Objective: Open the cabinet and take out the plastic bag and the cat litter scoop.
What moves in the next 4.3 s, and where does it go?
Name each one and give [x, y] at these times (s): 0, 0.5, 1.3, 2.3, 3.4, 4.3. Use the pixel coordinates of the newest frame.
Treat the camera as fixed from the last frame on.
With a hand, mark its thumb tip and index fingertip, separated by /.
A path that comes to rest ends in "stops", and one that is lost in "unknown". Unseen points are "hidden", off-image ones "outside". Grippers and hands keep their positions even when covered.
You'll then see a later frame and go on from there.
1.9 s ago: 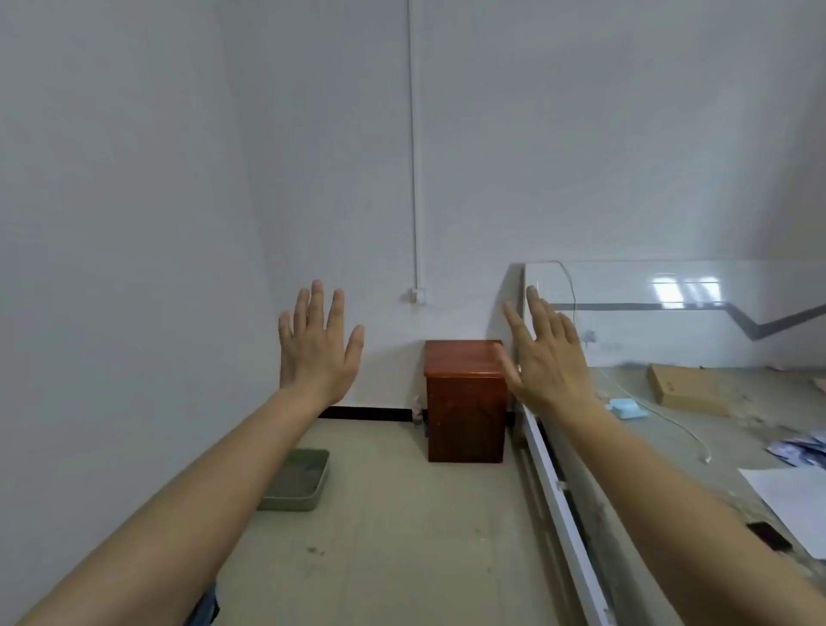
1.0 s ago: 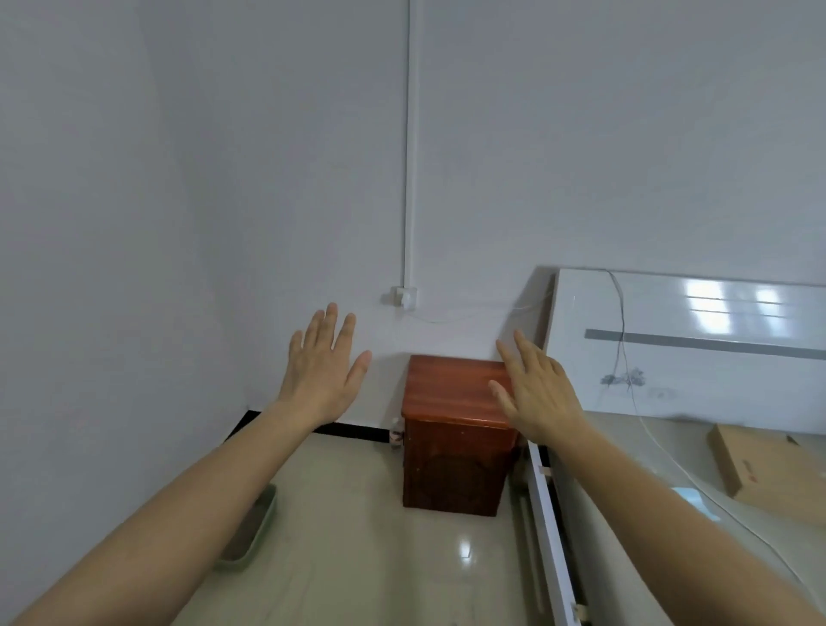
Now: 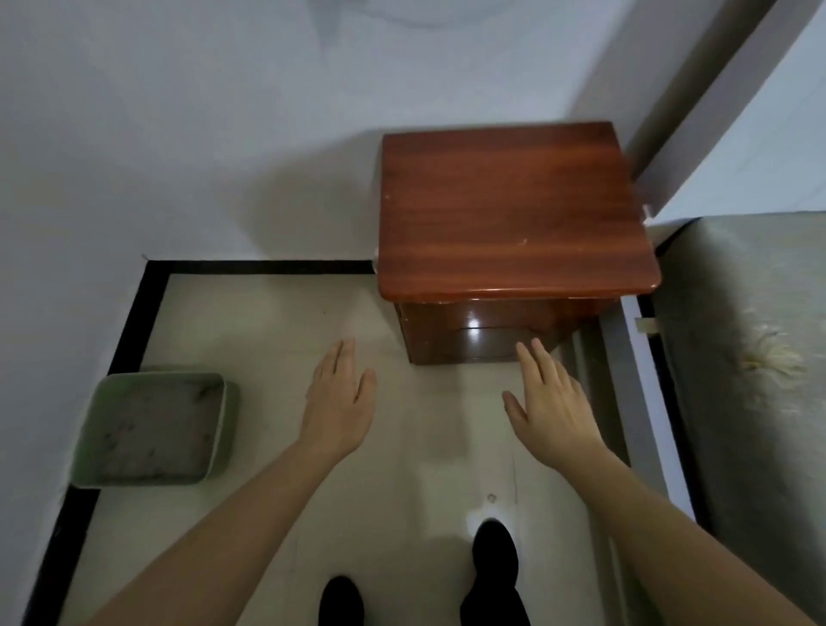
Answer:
red-brown wooden cabinet door: [488, 343] [488, 343] [481, 335] [543, 392] [615, 420] [580, 366]
left hand: [367, 367]/[346, 335] [387, 387]/[376, 362] [416, 366]/[413, 335] [490, 485]/[502, 443] [488, 395]/[503, 367] [423, 375]/[430, 350]
right hand: [504, 388]/[524, 339] [454, 389]/[460, 352] [456, 357]/[464, 326] [509, 433]/[537, 392] [587, 429]/[598, 393] [468, 339]/[465, 343]

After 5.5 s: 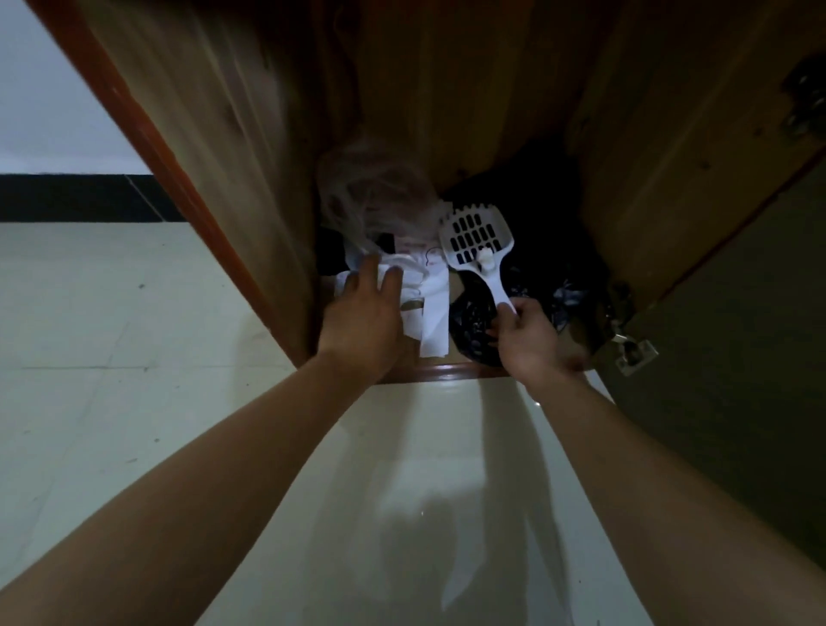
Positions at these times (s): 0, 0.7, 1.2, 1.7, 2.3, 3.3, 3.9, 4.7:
translucent plastic bag with red print: [377, 200] [355, 246] [270, 457] [255, 617] [228, 615] [59, 624] [32, 605] [238, 534]
white slotted litter scoop: [481, 249] [474, 244] [438, 256] [350, 456] [336, 454] [105, 604] outside outside
black plastic bag: [536, 258] [536, 258] [536, 258] [536, 258] [536, 258] [536, 258] [541, 275] [502, 270]
left hand: [393, 320]/[392, 268] [381, 361]/[379, 332] [266, 485]/[220, 443] outside/[186, 549] [222, 578]/[177, 521] outside [73, 494]/[65, 447] [344, 410]/[340, 353]
right hand: [503, 299]/[503, 305] [499, 303]/[505, 303] [464, 341]/[499, 335] [384, 529]/[387, 548] [328, 511]/[367, 487] [170, 561]/[208, 520] [407, 366]/[441, 315] [546, 305]/[545, 256]

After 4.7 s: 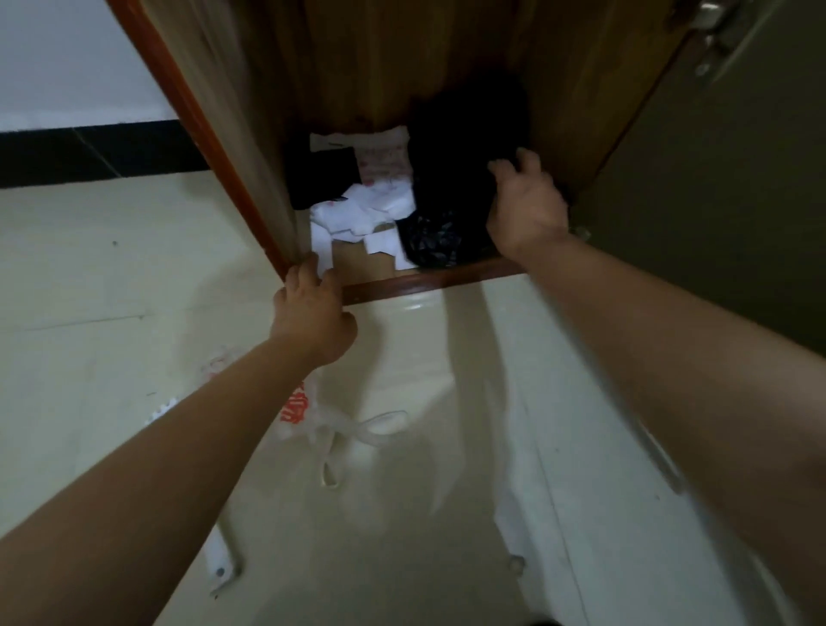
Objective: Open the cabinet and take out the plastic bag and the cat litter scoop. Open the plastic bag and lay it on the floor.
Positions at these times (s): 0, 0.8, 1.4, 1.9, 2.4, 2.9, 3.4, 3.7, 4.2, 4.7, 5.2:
red-brown wooden cabinet door: [723, 207] outside [413, 219] [436, 117] [403, 158] [403, 158] hidden hidden hidden hidden hidden
translucent plastic bag with red print: [299, 407] [299, 407] [299, 407] [299, 407] [299, 407] [139, 408] hidden hidden outside hidden hidden
white slotted litter scoop: [217, 549] [217, 549] [217, 549] [217, 549] [217, 549] [31, 556] hidden hidden hidden hidden outside
black plastic bag: [462, 187] [427, 214] hidden hidden hidden hidden hidden hidden hidden hidden hidden
left hand: [341, 317]/[329, 271] [505, 343]/[494, 307] [185, 230]/[316, 249] [252, 187]/[212, 157] [99, 490]/[78, 472] [129, 536]/[113, 542] outside outside outside outside outside
right hand: [501, 207]/[497, 164] outside outside [381, 160]/[436, 29] [284, 453]/[251, 332] [162, 389]/[160, 379] outside outside outside unknown

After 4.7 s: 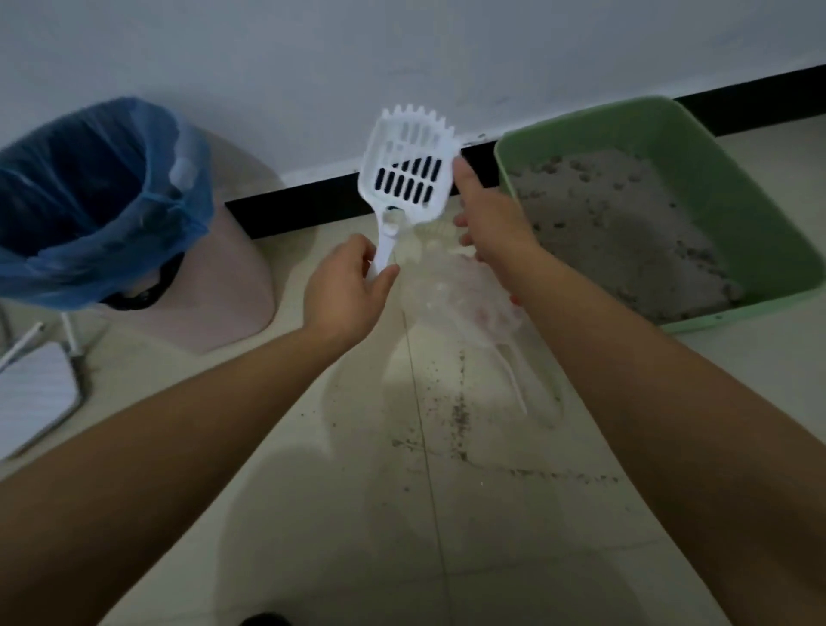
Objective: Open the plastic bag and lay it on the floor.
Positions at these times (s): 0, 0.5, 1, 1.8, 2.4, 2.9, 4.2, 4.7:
translucent plastic bag with red print: [471, 307] [471, 307] [357, 321] [387, 326] [391, 330] [387, 331] [417, 345] [419, 312]
white slotted litter scoop: [403, 185] [588, 230] [499, 353] [508, 381] stops
left hand: [393, 264]/[374, 264] [469, 307]/[417, 252] [336, 327]/[348, 336] [359, 288]/[330, 289] [370, 335]/[342, 321] [366, 301]/[364, 309] [404, 368]/[393, 305] [412, 359]/[403, 288]
right hand: [457, 158]/[452, 210] [618, 227]/[593, 242] [524, 326]/[522, 348] [460, 294]/[464, 306] [508, 280]/[511, 285] [453, 266]/[424, 217] [456, 381]/[448, 286] [460, 320]/[449, 252]

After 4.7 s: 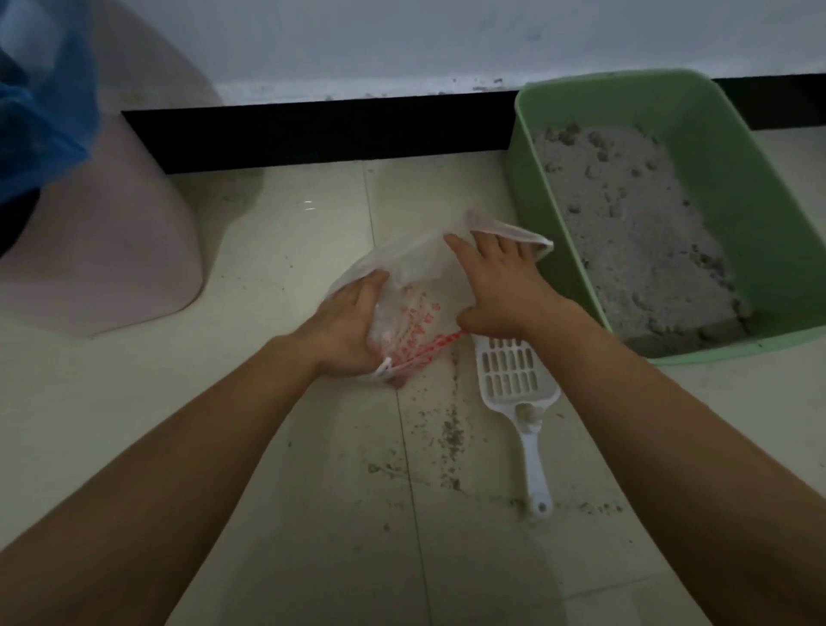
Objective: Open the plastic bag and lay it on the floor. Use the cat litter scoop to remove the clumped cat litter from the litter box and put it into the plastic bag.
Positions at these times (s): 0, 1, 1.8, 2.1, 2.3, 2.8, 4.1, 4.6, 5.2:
translucent plastic bag with red print: [416, 307] [426, 317] [420, 304] [399, 303] stops
white slotted litter scoop: [518, 387] [518, 387] [708, 159] [752, 183] [713, 261] [707, 261] [668, 212] [690, 237] [677, 249]
green litter box: [661, 219] [661, 219] [661, 219] [661, 219] [666, 217] [637, 249] [651, 245] [673, 245] [673, 245]
small gray litter clumps: hidden hidden hidden hidden hidden hidden [612, 221] [634, 243] [616, 252]
left hand: [394, 360]/[386, 267] [403, 344]/[388, 328] [418, 236]/[415, 226] [668, 306]/[630, 305] [658, 331]/[610, 336] [566, 257]/[529, 213] [533, 191]/[521, 195] [543, 252]/[532, 264] [545, 251]/[539, 261]
right hand: [458, 316]/[451, 228] [507, 322]/[494, 298] [722, 211]/[758, 154] [808, 222]/[798, 209] [742, 281]/[762, 268] [733, 275]/[734, 261] [700, 259]/[697, 234] [722, 282]/[721, 255] [709, 291]/[710, 258]

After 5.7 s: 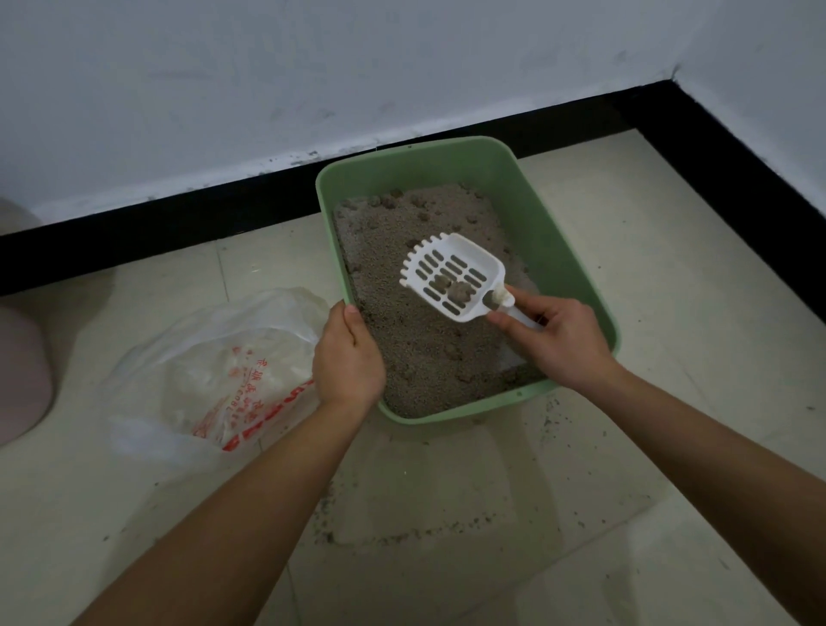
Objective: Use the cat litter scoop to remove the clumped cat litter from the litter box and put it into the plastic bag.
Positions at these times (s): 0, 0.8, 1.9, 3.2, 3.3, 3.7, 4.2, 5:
white slotted litter scoop: [461, 280] [352, 294] [467, 288] [470, 354] [466, 352] [442, 359] [471, 289] [479, 284]
small gray litter clumps: [453, 289] [369, 291] [246, 386] stops
gray litter clumps: hidden hidden hidden [451, 355] [443, 352] [433, 358] [459, 280] [470, 279]
left hand: [348, 304]/[362, 323] [168, 326]/[130, 278] [306, 316]/[282, 282] [360, 334]/[339, 303] stops
right hand: [493, 314]/[492, 285] [397, 323]/[389, 294] [507, 293]/[520, 287] [486, 346]/[514, 355] [486, 345]/[503, 354] [469, 353]/[490, 361] [514, 298]/[526, 320] [518, 291]/[529, 309]

